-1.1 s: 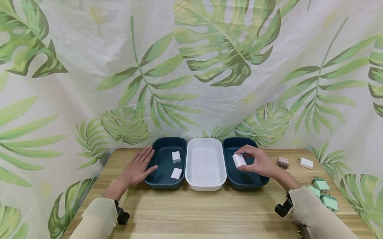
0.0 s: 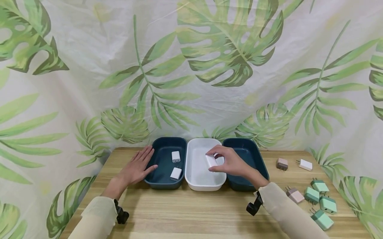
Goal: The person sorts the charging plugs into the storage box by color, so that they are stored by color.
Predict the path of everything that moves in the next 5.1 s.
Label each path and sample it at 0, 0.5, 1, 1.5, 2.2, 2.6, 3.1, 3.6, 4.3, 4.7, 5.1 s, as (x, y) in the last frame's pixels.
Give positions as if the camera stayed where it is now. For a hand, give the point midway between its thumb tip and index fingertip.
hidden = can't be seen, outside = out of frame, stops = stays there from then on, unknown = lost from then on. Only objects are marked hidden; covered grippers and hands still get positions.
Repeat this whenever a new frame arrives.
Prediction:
white charging plug: (211, 161) (197, 162) (185, 165) (177, 167) (172, 171) (172, 172) (160, 179) stops
right hand: (200, 162) (186, 163) (175, 165) (168, 167) (164, 169) (163, 171) (164, 171) (167, 169) (181, 168) (189, 168) (196, 170)

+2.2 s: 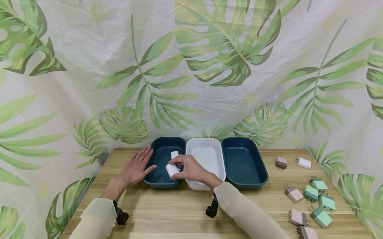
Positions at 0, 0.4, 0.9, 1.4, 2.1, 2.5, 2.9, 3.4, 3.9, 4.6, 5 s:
white charging plug: (172, 171) (171, 172) (159, 180) stops
right hand: (163, 170) (163, 171) (163, 171) (167, 170) (180, 168) (188, 168) (195, 170) (204, 171) (215, 171) (233, 167) (242, 165)

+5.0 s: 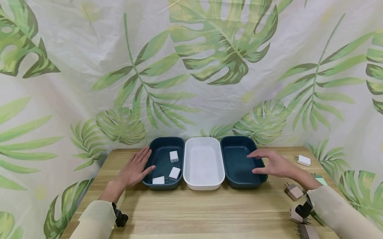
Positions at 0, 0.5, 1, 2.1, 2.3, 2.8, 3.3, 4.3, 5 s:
white charging plug: (304, 160) (304, 160) (304, 160) (304, 160) (304, 160) (304, 159) (303, 159) (302, 163) (302, 168)
right hand: (242, 164) (252, 160) (261, 157) (280, 158) (283, 159) (286, 159) (287, 160) (286, 163) (286, 168)

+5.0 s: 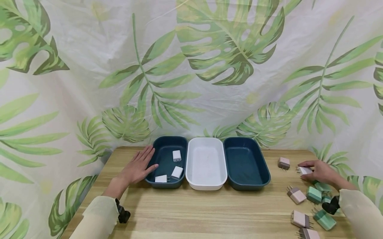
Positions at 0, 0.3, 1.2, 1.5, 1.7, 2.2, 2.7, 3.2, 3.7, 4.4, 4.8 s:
white charging plug: (306, 171) (306, 172) (305, 167) (302, 165) (299, 163) (290, 161) (278, 159) (264, 159) (251, 160) (231, 160) (220, 159)
right hand: (290, 171) (291, 172) (290, 166) (287, 164) (284, 163) (276, 160) (264, 158) (251, 158) (238, 159) (218, 159) (208, 159)

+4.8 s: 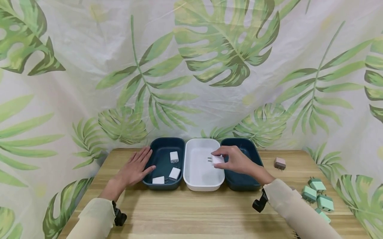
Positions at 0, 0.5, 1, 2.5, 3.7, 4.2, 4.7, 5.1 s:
white charging plug: (218, 159) (206, 159) (197, 159) (178, 157) (173, 163) (169, 165) stops
right hand: (205, 160) (195, 159) (185, 159) (168, 155) (167, 154) (172, 153) (179, 154) (188, 156)

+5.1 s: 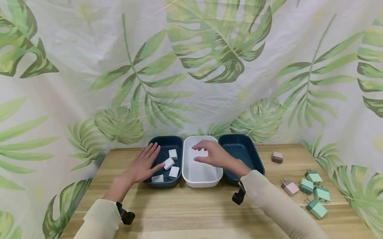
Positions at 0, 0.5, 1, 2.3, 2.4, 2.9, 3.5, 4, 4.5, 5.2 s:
left hand: (155, 155) (167, 155) (177, 156) (186, 158) unknown
right hand: (186, 154) (204, 160) (219, 166) (261, 184) (264, 186) (275, 198) (280, 205) (280, 206) (278, 204) (274, 204)

